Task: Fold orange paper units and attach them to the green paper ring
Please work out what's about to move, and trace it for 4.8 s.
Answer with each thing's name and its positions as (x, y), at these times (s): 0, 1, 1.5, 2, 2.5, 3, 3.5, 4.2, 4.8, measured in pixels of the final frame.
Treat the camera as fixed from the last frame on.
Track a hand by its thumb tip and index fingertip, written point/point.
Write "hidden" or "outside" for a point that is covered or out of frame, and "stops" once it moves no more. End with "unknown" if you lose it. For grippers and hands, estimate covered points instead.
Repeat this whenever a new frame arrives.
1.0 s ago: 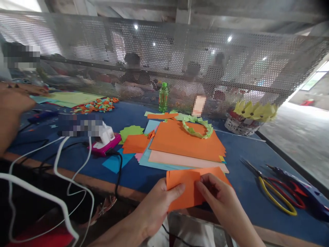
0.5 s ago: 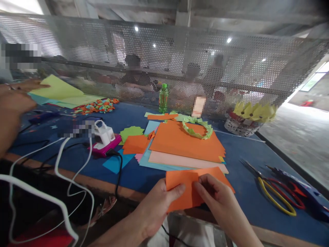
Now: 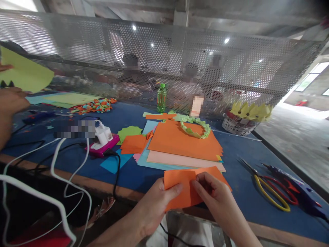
scissors with yellow and red handles: (268, 185) (268, 184) (260, 186) (246, 191) (218, 199) (213, 199) (212, 198) (213, 201) (213, 203)
stack of orange paper strips: (195, 184) (190, 175) (182, 148) (177, 146) (182, 153) stops
single orange paper square: (181, 188) (174, 179) (166, 152) (165, 150) (171, 157) (171, 157) (171, 158) stops
left hand: (188, 184)/(192, 177) (185, 173)/(183, 167) (175, 150)/(174, 145) (174, 146)/(172, 139) (181, 152)/(176, 141) (180, 152)/(178, 143) (180, 153)/(180, 144) stops
right hand: (193, 180)/(196, 189) (277, 187)/(270, 183) unknown

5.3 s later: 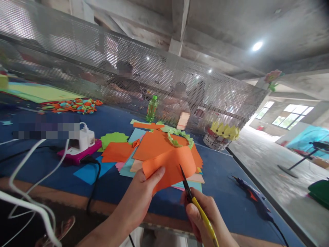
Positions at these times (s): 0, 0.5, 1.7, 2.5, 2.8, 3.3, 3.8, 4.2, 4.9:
scissors with yellow and red handles: (195, 204) (194, 202) (190, 200) (188, 202) (189, 201) (187, 199) stops
stack of orange paper strips: (170, 166) (169, 166) (170, 170) (172, 172) (174, 173) (170, 177) (171, 178) (169, 179) (176, 178)
single orange paper square: (161, 170) (162, 170) (162, 174) (163, 175) (164, 176) (164, 178) (164, 179) (164, 179) (165, 183)
left hand: (169, 164)/(169, 155) (169, 164)/(168, 157) (167, 166)/(169, 158) (169, 168)/(171, 163) (171, 170)/(171, 166) (170, 171)/(171, 171) (171, 172)/(173, 170) (171, 172)/(172, 175) (172, 175)/(176, 173)
right hand: (187, 204)/(185, 211) (184, 202)/(184, 211) (181, 205)/(180, 210) (181, 209)/(179, 206) (182, 207)/(178, 205) (180, 205)/(179, 205) (180, 203)/(180, 206) (180, 205)/(181, 206) (181, 202)/(178, 204)

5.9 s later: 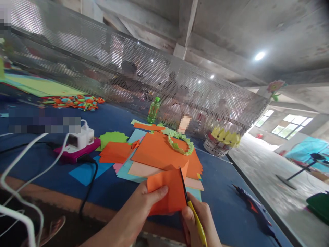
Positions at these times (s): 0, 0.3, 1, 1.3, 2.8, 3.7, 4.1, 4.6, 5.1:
scissors with yellow and red handles: (190, 207) (189, 205) (190, 235) (220, 199) (226, 198) stops
stack of orange paper strips: (170, 190) (169, 193) (178, 194) (178, 194) (178, 194) (179, 195) (176, 198) (169, 213) (178, 199)
small stack of orange paper squares: hidden hidden (145, 181) (144, 178) (113, 153) (119, 153) stops
single orange paper square: (166, 192) (165, 194) (143, 181) (143, 178) (128, 151) (164, 163) (161, 159) (161, 161) (169, 162)
left hand: (174, 184)/(176, 176) (172, 187)/(174, 182) (150, 175)/(150, 172) (149, 173)/(150, 170) (108, 155)/(106, 144) (163, 162)/(158, 165) (160, 160)/(151, 164) (161, 162)/(153, 166) (167, 162)/(157, 169)
right hand: (181, 210)/(177, 215) (183, 203)/(174, 211) (174, 244)/(176, 246) (213, 201)/(210, 195) (131, 150)/(135, 147) (190, 193)/(180, 178) (188, 204)/(177, 188) outside/(171, 196) (191, 205)/(178, 201)

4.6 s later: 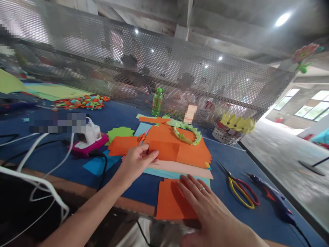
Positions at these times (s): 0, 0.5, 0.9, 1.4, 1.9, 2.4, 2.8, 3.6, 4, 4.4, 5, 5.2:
stack of orange paper strips: (177, 200) (184, 187) (178, 159) (182, 165) (181, 163) (180, 164) (182, 151) (184, 161) (184, 163) (183, 163) (186, 161) (185, 161)
single orange paper square: (164, 152) (172, 153) (172, 158) (175, 163) (174, 161) (174, 162) (167, 144) (178, 159) (178, 161) (178, 161) (179, 159) hidden
left hand: (164, 153)/(157, 157) (170, 152)/(161, 160) (177, 166)/(178, 152) (172, 169)/(178, 158) (174, 162)/(176, 154) (175, 164)/(176, 161) (167, 144)/(165, 147) (176, 157)/(173, 142) (178, 155)/(176, 155) (176, 154)/(176, 155) (177, 155)/(177, 158) (174, 160)/(174, 157)
right hand: (182, 241)/(178, 184) (198, 193)/(185, 190) (183, 165)/(184, 170) (187, 168)/(188, 160) (186, 167)/(182, 162) (186, 166)/(181, 165) (194, 158)/(192, 161) (191, 163)/(184, 160) (189, 164)/(184, 159) (189, 163)/(183, 158) (187, 165)/(182, 161) (187, 166)/(185, 166)

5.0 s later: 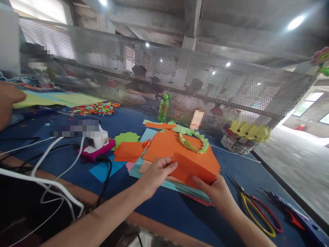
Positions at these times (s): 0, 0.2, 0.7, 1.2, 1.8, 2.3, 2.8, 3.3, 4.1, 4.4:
scissors with yellow and red handles: (251, 205) (251, 205) (251, 205) (251, 205) (251, 205) (251, 205) (252, 203) (246, 197) (206, 176) (201, 173)
stack of orange paper strips: (191, 171) (191, 172) (188, 175) (189, 176) (194, 173) (193, 175) (186, 161) (184, 157) (169, 139) (172, 142)
right hand: (192, 176)/(188, 171) (192, 177)/(191, 177) (192, 180)/(188, 178) (193, 178)/(189, 173) (199, 176)/(192, 170) (195, 175)/(190, 171) (250, 205)/(252, 201) (247, 203)/(243, 190) (197, 171)/(190, 173) (189, 168)/(188, 170)

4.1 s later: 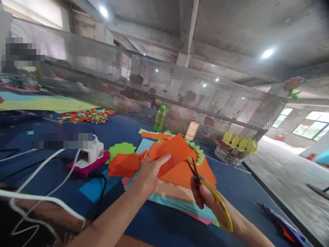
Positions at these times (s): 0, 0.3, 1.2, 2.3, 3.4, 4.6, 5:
stack of orange paper strips: (171, 154) (174, 157) (176, 160) (178, 161) (181, 169) (182, 174) (183, 177)
left hand: (173, 155)/(172, 151) (177, 157)/(178, 155) (179, 159)/(179, 158) (180, 160)/(179, 158) (184, 166)/(185, 161) (187, 170)/(187, 165) (190, 175)/(190, 168)
right hand: (199, 187)/(191, 189) (192, 184)/(189, 185) (191, 185)/(192, 193) (190, 187)/(193, 196) (194, 188)/(191, 198) (193, 186)/(196, 197) unknown

